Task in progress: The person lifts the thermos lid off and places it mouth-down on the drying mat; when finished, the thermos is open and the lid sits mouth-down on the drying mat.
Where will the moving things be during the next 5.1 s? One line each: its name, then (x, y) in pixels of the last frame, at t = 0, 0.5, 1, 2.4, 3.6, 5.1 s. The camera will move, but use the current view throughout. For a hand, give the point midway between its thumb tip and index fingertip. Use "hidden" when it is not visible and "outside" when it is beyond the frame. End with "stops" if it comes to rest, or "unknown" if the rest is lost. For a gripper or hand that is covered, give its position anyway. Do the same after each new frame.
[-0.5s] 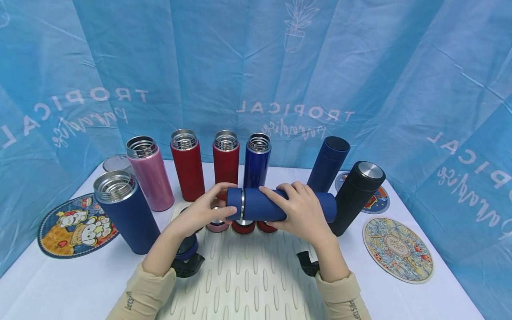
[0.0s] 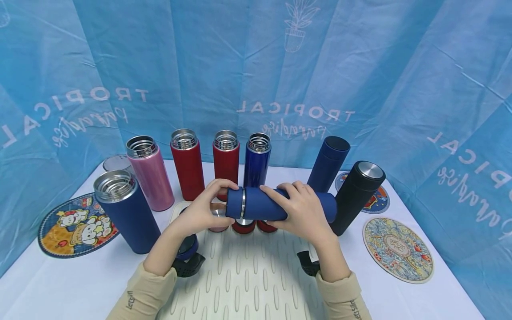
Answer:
navy thermos body: (288, 204) (288, 202) (286, 189) (289, 169) stops
navy thermos lid: (234, 203) (229, 197) (228, 196) (231, 200) (224, 226) (220, 245)
left hand: (232, 203) (226, 192) (225, 192) (229, 195) (227, 223) (223, 240)
right hand: (259, 205) (262, 202) (274, 189) (287, 160) stops

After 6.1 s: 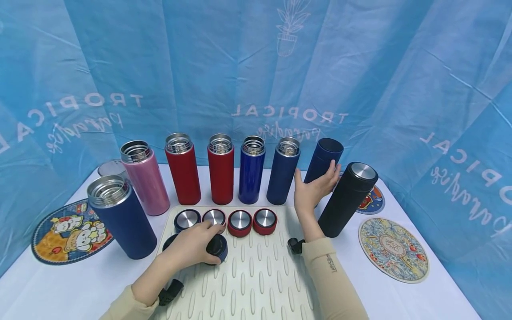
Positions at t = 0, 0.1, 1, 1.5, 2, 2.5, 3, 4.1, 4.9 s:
navy thermos body: (321, 172) (321, 171) (320, 171) (312, 172) (295, 178) (297, 194) (291, 200) (291, 206) (293, 202)
navy thermos lid: (329, 149) (329, 149) (329, 147) (317, 146) (285, 156) (254, 187) (242, 198) (238, 209) (238, 204)
left hand: (218, 244) (218, 245) (218, 244) (218, 244) (218, 244) (218, 245) (218, 241) (231, 209) (232, 197)
right hand: (310, 163) (313, 163) (316, 162) (306, 162) (286, 171) (271, 190) (264, 199) (258, 207) (259, 204)

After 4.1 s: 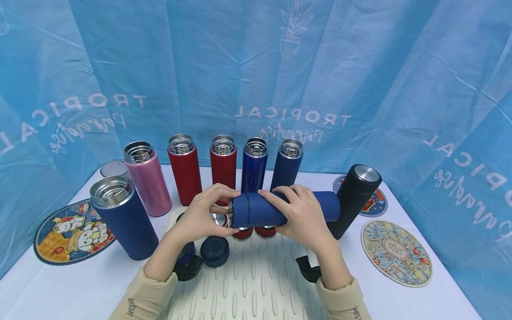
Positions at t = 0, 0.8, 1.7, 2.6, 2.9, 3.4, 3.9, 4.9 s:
left hand: (233, 211) (234, 198) (236, 201) (237, 205) (236, 207) (234, 199) (238, 210) (236, 204)

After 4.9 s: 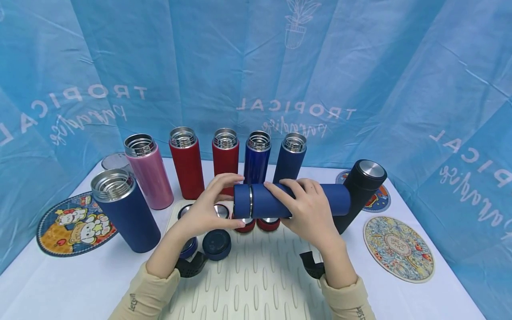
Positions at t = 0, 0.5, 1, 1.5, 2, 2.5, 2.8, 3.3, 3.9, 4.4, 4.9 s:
navy thermos body: (301, 200) (300, 200) (300, 200) (301, 200) (299, 200) (293, 193) (298, 182) (317, 167) stops
navy thermos lid: (242, 201) (241, 201) (241, 200) (242, 200) (236, 199) (230, 196) (230, 195) (230, 196) (234, 198) (245, 212) (252, 242)
left hand: (239, 198) (238, 197) (237, 193) (238, 202) (233, 191) (228, 187) (228, 187) (228, 189) (231, 190) (244, 205) (251, 241)
right hand: (265, 201) (266, 201) (266, 201) (267, 201) (267, 200) (275, 190) (290, 179) (311, 163) (316, 163) stops

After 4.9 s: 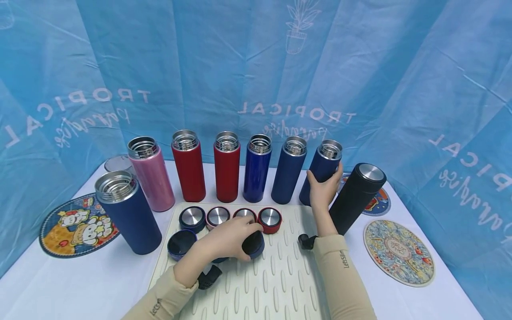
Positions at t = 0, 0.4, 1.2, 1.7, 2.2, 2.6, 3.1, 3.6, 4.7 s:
black thermos body: (352, 205) (352, 205) (352, 205) (352, 205) (349, 206) (349, 206) (344, 203) (313, 203) (296, 213)
black thermos lid with steel top: (369, 177) (369, 177) (369, 177) (369, 177) (368, 177) (369, 178) (353, 172) (295, 183) (247, 207)
left hand: (252, 243) (250, 248) (250, 249) (250, 249) (251, 248) (251, 241) (249, 231) (248, 209) (242, 204)
right hand: (319, 165) (319, 164) (351, 163) (376, 171) (349, 191) (340, 197) (333, 192) (298, 199) (266, 211)

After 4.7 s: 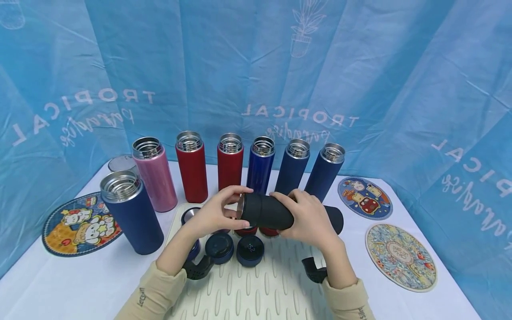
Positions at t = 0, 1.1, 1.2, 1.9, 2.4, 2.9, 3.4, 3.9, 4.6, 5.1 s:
black thermos body: (299, 215) (300, 211) (301, 211) (302, 210) (308, 209) stops
left hand: (245, 205) (240, 200) (239, 200) (241, 196) (243, 201) (241, 198) (238, 197) (244, 199) (241, 194) (245, 204)
right hand: (268, 213) (267, 208) (267, 207) (269, 207) (276, 204) stops

